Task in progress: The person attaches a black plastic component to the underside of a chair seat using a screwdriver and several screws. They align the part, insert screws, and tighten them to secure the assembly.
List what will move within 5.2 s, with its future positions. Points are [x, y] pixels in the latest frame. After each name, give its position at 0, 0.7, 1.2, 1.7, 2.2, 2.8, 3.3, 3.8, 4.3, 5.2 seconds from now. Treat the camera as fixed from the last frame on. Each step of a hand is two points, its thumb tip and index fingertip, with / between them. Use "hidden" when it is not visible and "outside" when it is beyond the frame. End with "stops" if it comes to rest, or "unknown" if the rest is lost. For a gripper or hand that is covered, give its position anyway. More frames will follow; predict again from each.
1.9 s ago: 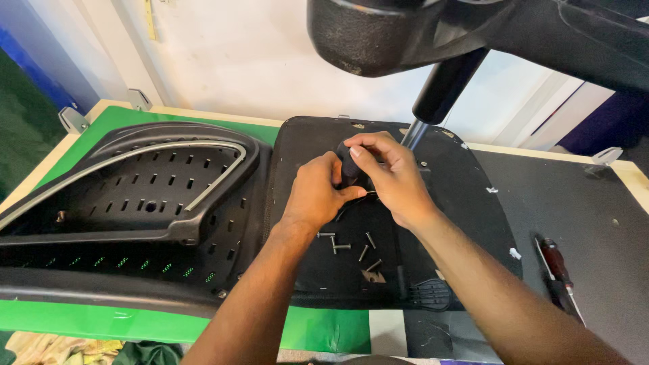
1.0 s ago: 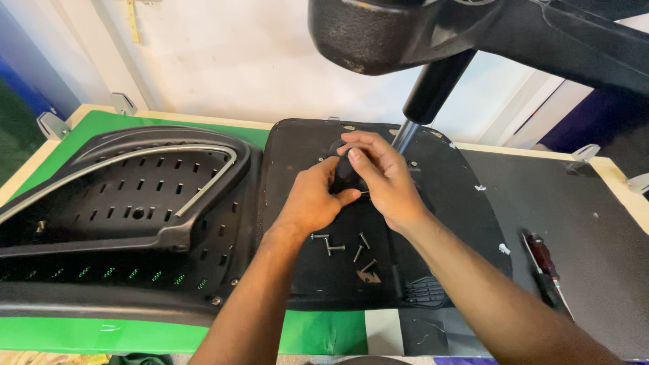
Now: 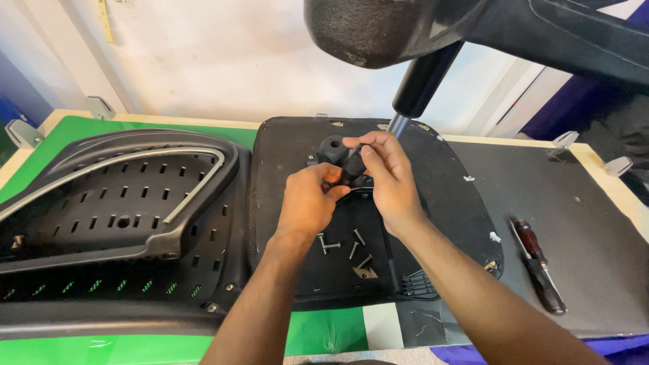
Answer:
black-handled screwdriver: [351, 166] [344, 165] [338, 168] [335, 165] [338, 164] [332, 169] [336, 165] [338, 162] [337, 166] [341, 162]
left hand: [348, 189]/[339, 171] [344, 187]/[345, 165] [350, 194]/[321, 182] [347, 187]/[324, 177] [343, 187]/[335, 169] [347, 193]/[315, 180] [345, 190]/[322, 177] [342, 186]/[329, 169] [347, 192]/[333, 166] [346, 188]/[324, 176]
right hand: [367, 149]/[360, 142] [350, 153]/[348, 127] [342, 158]/[338, 145] [343, 150]/[337, 139] [345, 152]/[333, 137] [336, 156]/[326, 142] [346, 146]/[336, 140] [354, 146]/[345, 136] [346, 153]/[333, 138] [359, 143]/[348, 135]

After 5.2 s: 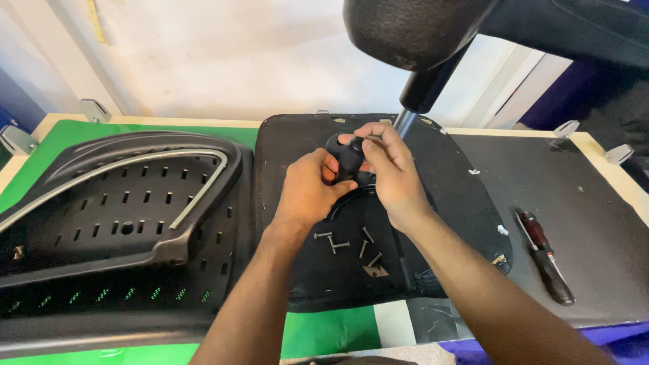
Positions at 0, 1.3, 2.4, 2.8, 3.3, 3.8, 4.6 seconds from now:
left hand: [355, 186]/[332, 174] [352, 188]/[334, 174] [357, 190]/[349, 170] [361, 191]/[330, 182] [352, 192]/[345, 176] [363, 191]/[335, 178] [362, 187]/[350, 167]
right hand: [368, 141]/[357, 132] [368, 146]/[357, 135] [359, 150]/[347, 139] [357, 148]/[345, 144] [364, 148]/[360, 135] [362, 151]/[352, 142] [362, 149]/[353, 139]

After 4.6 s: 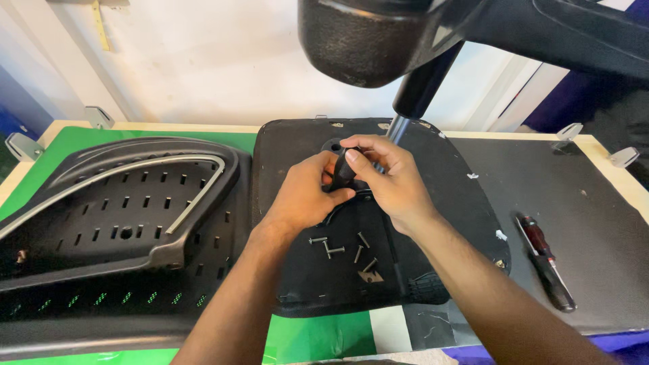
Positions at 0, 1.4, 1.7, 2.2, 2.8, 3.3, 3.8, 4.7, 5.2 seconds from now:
left hand: [353, 193]/[340, 173] [354, 200]/[341, 171] [345, 198]/[329, 184] stops
right hand: [350, 155]/[342, 145] [345, 162]/[336, 149] [352, 161]/[346, 143] [351, 164]/[340, 153] [363, 159]/[351, 151] stops

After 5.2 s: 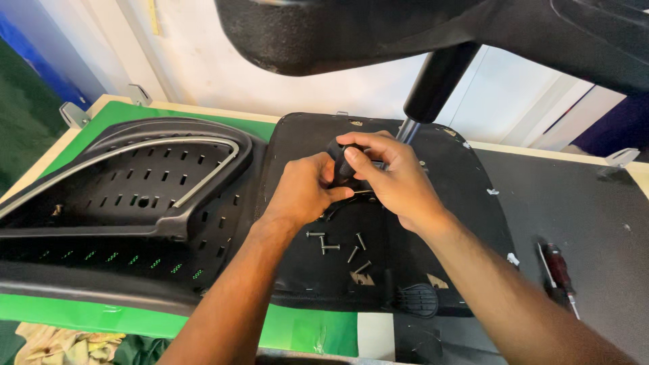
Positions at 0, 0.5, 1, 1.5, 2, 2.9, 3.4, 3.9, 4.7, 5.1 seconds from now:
left hand: [350, 194]/[325, 182] [344, 187]/[331, 174] [338, 191]/[330, 177] [348, 193]/[339, 167] [345, 191]/[330, 176] [340, 192]/[334, 177] [341, 199]/[333, 173] [339, 195]/[327, 181] [336, 194]/[338, 167] [340, 195]/[324, 181]
right hand: [346, 153]/[337, 142] [348, 147]/[342, 137] [346, 151]/[338, 134] [349, 152]/[341, 141] [349, 151]/[346, 141] [348, 156]/[340, 142] [345, 157]/[342, 144] [342, 155]/[343, 145] [341, 155]/[340, 146] [334, 160]/[327, 142]

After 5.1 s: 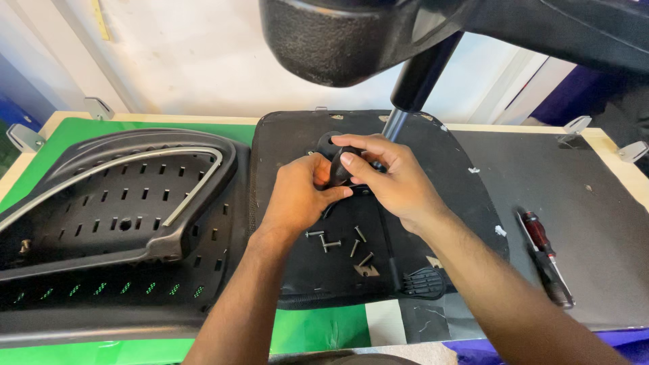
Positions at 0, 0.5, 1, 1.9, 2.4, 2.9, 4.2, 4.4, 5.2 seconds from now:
right hand: [344, 161]/[333, 143] [351, 158]/[345, 145] [351, 156]/[346, 140] [345, 160]/[337, 149] [345, 153]/[346, 143] [349, 156]/[335, 143] [346, 159]/[343, 142] stops

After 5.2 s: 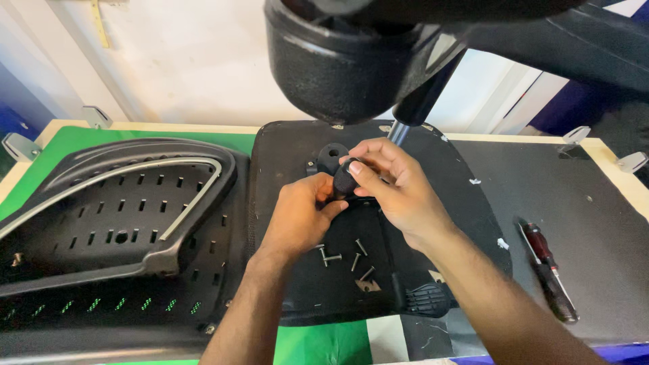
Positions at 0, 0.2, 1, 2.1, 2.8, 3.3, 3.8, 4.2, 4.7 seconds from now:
left hand: [346, 206]/[339, 191] [344, 206]/[335, 192] [345, 203]/[332, 191] [347, 203]/[327, 192] [347, 206]/[338, 189] [354, 207]/[338, 190] [349, 206]/[344, 189] [348, 203]/[349, 180] [351, 207]/[344, 175]
right hand: [353, 167]/[348, 157] [353, 166]/[348, 159] [346, 169]/[339, 155] [346, 165]/[345, 171] [351, 166]/[347, 157] [354, 165]/[348, 157] [358, 167]/[350, 147] [360, 162]/[350, 148] [360, 162]/[355, 150]

